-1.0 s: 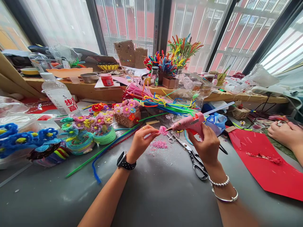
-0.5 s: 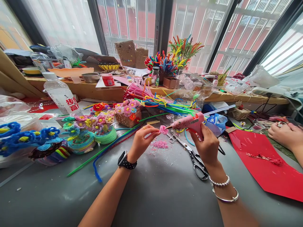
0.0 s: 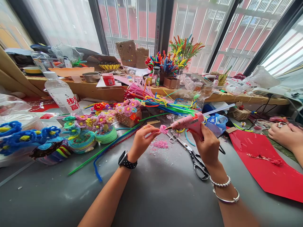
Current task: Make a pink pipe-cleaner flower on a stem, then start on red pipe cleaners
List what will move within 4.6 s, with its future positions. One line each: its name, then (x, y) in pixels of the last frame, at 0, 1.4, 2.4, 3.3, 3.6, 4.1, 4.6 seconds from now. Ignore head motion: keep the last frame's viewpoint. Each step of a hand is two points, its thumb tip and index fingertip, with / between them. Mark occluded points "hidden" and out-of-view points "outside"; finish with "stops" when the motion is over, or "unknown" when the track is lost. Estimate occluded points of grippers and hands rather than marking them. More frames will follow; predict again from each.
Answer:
pink pipe-cleaner flower with stem: (163, 129) (164, 130) (164, 130) (164, 130) (163, 129) (162, 127) (129, 115)
pink hot glue gun: (192, 122) (194, 122) (195, 121) (194, 122) (192, 123) (190, 124) (205, 135)
left hand: (160, 133)/(160, 133) (160, 134)/(161, 133) (160, 134)/(161, 133) (159, 134)/(161, 132) (159, 134)/(161, 133) (158, 132)/(159, 132) (136, 120)/(131, 123)
right hand: (192, 132)/(197, 122) (190, 131)/(200, 123) (195, 131)/(201, 123) (193, 132)/(200, 123) (192, 132)/(198, 123) (191, 131)/(196, 122) (202, 137)/(206, 142)

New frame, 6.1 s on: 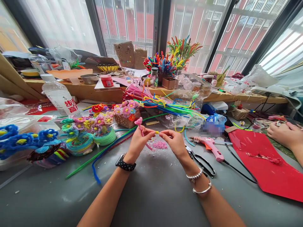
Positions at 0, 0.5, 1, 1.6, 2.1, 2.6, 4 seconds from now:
pink pipe-cleaner flower with stem: (139, 122) (144, 123) (164, 131) (165, 132) stops
tiny yellow flower center: (157, 133) (162, 134) (172, 129) (168, 132) stops
left hand: (156, 132)/(144, 133) (157, 131)/(150, 134) (158, 135)/(159, 135) (160, 136)/(162, 135) stops
right hand: (160, 133)/(159, 135) (165, 133)/(163, 134) (176, 129)/(174, 129) (172, 132)/(171, 131) (171, 133)/(170, 132) (172, 132)/(170, 130) (177, 128)/(174, 129)

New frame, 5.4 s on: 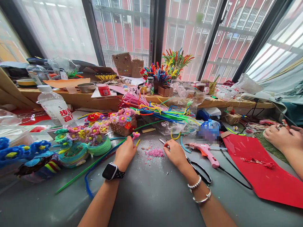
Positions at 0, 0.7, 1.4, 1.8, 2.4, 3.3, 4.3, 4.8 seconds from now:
pink pipe-cleaner flower with stem: (136, 135) (127, 132) (127, 133) (125, 131) (137, 139) (146, 157) (131, 134) (131, 137)
tiny yellow flower center: (136, 135) hidden hidden hidden (138, 139) (147, 157) hidden hidden
left hand: (132, 146)/(132, 144) (123, 143)/(123, 141) (121, 144)/(123, 141) (119, 141)/(118, 138) (133, 142)/(129, 146) (147, 149)/(143, 154) (132, 132)/(133, 132) (130, 133)/(131, 131)
right hand: (165, 146)/(164, 148) (213, 163)/(212, 158) (180, 155)/(178, 154) (159, 146)/(157, 149) (155, 147)/(153, 146) (149, 155)/(147, 155) (149, 136)/(148, 136) (146, 131)/(146, 130)

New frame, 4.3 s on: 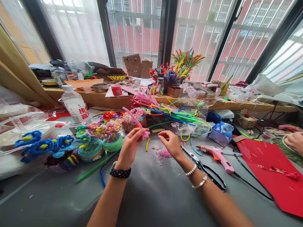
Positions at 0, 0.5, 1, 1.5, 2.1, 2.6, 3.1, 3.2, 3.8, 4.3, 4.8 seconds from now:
pink pipe-cleaner flower with stem: (144, 133) (143, 136) (145, 135) (152, 135) (157, 139) (158, 140) (151, 132) (150, 131) (143, 128) (145, 129) (146, 130)
gold lighter: (158, 131) (155, 132) (170, 139) (168, 140) (168, 136) (170, 140) (168, 143) (166, 142) (151, 140) stops
left hand: (145, 131)/(146, 131) (143, 132)/(143, 130) (144, 132)/(143, 133) (150, 134)/(148, 132) (153, 136)/(154, 137) (156, 137)/(157, 140) (149, 133)/(148, 130) (147, 131)/(146, 128) (140, 129)/(139, 127) (143, 130)/(141, 128) (144, 130)/(142, 129)
right hand: (160, 136)/(158, 135) (156, 131)/(156, 129) (176, 138)/(177, 143) (168, 143)/(167, 143) (160, 140)/(161, 138) (163, 141)/(162, 143) (173, 133)/(165, 146) (169, 132)/(163, 147) (153, 129)/(151, 146) stops

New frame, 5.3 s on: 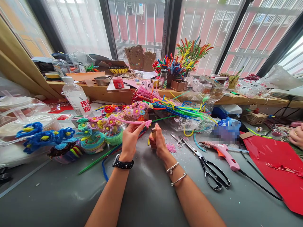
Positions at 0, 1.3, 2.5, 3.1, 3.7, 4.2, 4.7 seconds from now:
gold lighter: (154, 134) (153, 134) hidden (165, 126) (158, 123) stops
left hand: (145, 124)/(144, 123) (145, 124)/(144, 122) (144, 124)/(143, 122) (141, 122)/(141, 125) (149, 126)/(150, 121) (154, 129)/(153, 126) (148, 128)/(149, 127)

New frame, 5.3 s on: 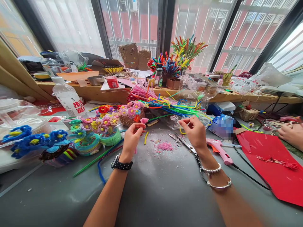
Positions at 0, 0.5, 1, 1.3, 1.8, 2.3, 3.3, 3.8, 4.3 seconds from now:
pink pipe-cleaner flower with stem: (144, 121) (144, 121) (144, 118) (142, 118) (141, 118) (146, 121) (143, 118) (143, 112) (145, 114)
small silver scissors: (177, 141) (177, 141) (177, 141) (176, 140) (175, 134) (161, 137) (165, 137) (169, 136) (160, 157)
left hand: (144, 128)/(145, 127) (144, 128)/(145, 127) (146, 127)/(141, 124) (145, 126)/(142, 123) (146, 127)/(145, 126) (152, 128)/(150, 128) (156, 130)/(157, 128) (150, 127)/(152, 126) (152, 128)/(155, 127)
right hand: (181, 121)/(181, 123) (219, 103)/(217, 104) (185, 128)/(184, 125) (180, 141)/(179, 140) (174, 134)/(174, 135) (155, 141)/(157, 147) (157, 141)/(161, 149) (171, 135)/(157, 151) (157, 166)/(159, 171)

